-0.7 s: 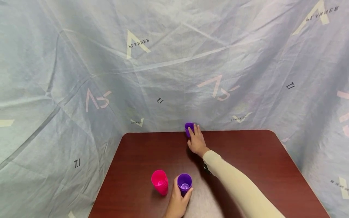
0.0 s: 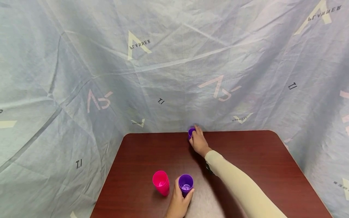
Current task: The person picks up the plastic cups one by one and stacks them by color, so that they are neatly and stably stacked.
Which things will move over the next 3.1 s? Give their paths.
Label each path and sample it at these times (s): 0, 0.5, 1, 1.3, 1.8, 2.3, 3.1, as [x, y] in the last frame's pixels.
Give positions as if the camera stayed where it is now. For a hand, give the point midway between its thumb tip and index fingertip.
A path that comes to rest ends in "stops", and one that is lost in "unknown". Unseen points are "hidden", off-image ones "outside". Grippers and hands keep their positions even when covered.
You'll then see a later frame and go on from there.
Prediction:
purple plastic cup: [192, 134] [193, 137] [190, 142] [191, 148] [189, 158] [189, 170] [187, 179]
right hand: [192, 138] [195, 143] [193, 142] [196, 145] [192, 151] [189, 162] [182, 182]

